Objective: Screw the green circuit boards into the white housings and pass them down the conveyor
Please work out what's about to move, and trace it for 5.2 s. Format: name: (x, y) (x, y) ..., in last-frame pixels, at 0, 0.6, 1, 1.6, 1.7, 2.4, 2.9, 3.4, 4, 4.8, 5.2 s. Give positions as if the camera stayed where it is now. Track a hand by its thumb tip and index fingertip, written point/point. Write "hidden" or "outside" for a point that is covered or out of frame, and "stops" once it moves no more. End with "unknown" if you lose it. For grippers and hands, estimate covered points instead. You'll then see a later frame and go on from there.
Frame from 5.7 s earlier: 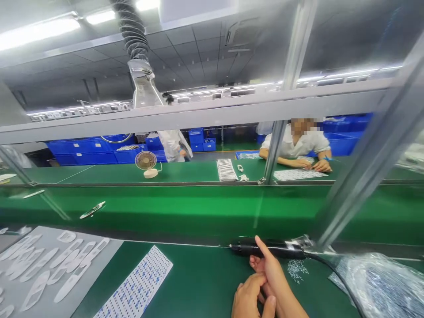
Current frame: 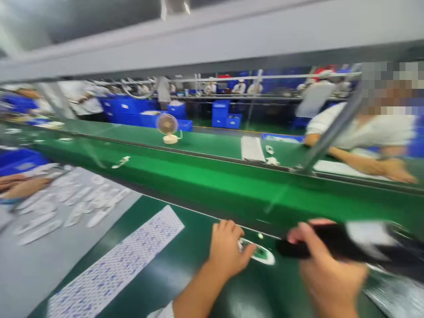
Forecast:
black electric screwdriver: hidden (324, 236) (313, 230) (312, 228) (313, 228) (393, 248) (405, 257) (377, 251) (342, 249) (363, 250) (369, 245)
white housing with green circuit board: (256, 252) (263, 254) (264, 254) (271, 255) (275, 256) (260, 188) (333, 199) stops
white housing with green circuit board: (121, 163) (121, 163) (121, 163) (121, 163) (121, 163) (121, 163) (121, 163) (121, 163) hidden hidden (184, 175)
left hand: (258, 250)/(248, 240) (264, 259)/(263, 250) (264, 258)/(263, 250) (264, 259)/(262, 252) (263, 259)/(262, 251) (247, 186)/(243, 185) (270, 231)/(269, 224) (281, 261)/(282, 263) (275, 262)/(272, 262) (192, 171)/(190, 174) (184, 170)/(180, 171)

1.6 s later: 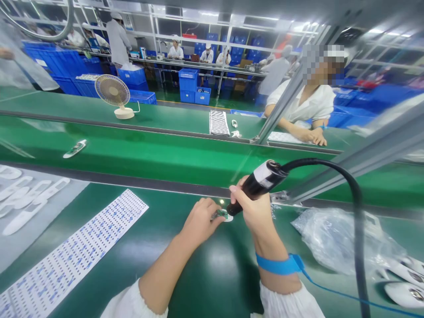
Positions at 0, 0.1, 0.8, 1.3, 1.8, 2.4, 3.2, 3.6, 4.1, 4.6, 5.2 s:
black electric screwdriver: (257, 185) (258, 185) (304, 188) (310, 192) (295, 192) (276, 196) (288, 193) (292, 189) (307, 192) (296, 190) (276, 188)
white housing with green circuit board: (223, 215) (225, 215) (219, 157) (273, 157) stops
white housing with green circuit board: (75, 149) (75, 149) (75, 149) (75, 149) (75, 149) hidden hidden (134, 155) (200, 179) (230, 214) (228, 214)
left hand: (223, 217)/(222, 212) (223, 217)/(221, 212) (210, 159)/(207, 158) (228, 194)/(227, 189) (235, 215)/(236, 216) (232, 217)/(230, 217) (150, 149)/(149, 152) (142, 149)/(137, 150) (194, 172)/(193, 168) (224, 216)/(222, 207) (230, 220)/(228, 216)
right hand: (230, 185)/(238, 191) (231, 185)/(239, 189) (283, 180)/(286, 180) (292, 183)/(292, 182) (282, 185)/(281, 184) (270, 185)/(268, 183) (280, 182)/(277, 182) (280, 180)/(277, 180) (297, 182)/(293, 183) (268, 185)/(273, 183) (249, 186)/(256, 184)

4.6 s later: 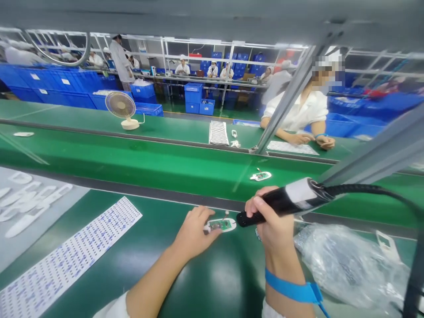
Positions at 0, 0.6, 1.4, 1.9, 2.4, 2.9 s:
black electric screwdriver: (284, 202) (264, 199) (263, 198) (293, 202) (301, 203) (297, 204)
white housing with green circuit board: (221, 225) (214, 224) (217, 224) (222, 193) (206, 161) (212, 162)
left hand: (218, 227)/(216, 217) (224, 232)/(222, 227) (222, 230)/(220, 228) (217, 197)/(215, 194) (206, 165)/(203, 163) (234, 226)/(237, 224)
right hand: (256, 196)/(261, 194) (238, 197)/(245, 195) (236, 199)/(246, 197) (275, 193)/(279, 193) (280, 193)/(283, 193) (279, 195)/(283, 194)

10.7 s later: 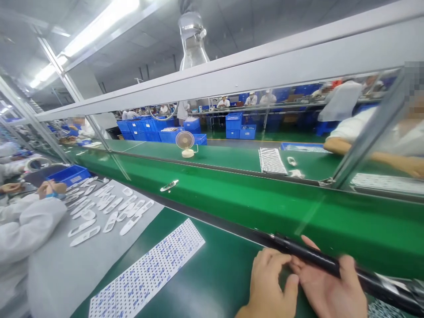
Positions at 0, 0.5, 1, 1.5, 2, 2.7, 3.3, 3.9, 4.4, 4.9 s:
black electric screwdriver: (328, 263) (334, 265) (335, 267) (346, 270) (383, 279) (407, 285) outside (371, 250) (353, 245) (339, 241)
white housing with green circuit board: (170, 185) (170, 185) (170, 185) (170, 185) (170, 185) (251, 217) (312, 294) (277, 270) stops
left hand: (292, 280)/(298, 265) (296, 286)/(307, 273) (300, 290)/(308, 278) (299, 290)/(308, 278) (221, 196)/(222, 193) (228, 201)/(225, 195) (285, 273)/(284, 263) (289, 280)/(287, 271) stops
right hand: (343, 249)/(304, 239) (346, 249)/(305, 239) (350, 253)/(305, 239) (358, 255)/(310, 239) (372, 254)/(358, 252) (385, 252)/(356, 248) (406, 272)/outside (315, 232)/(337, 228) (306, 231)/(326, 229) (298, 232)/(315, 231)

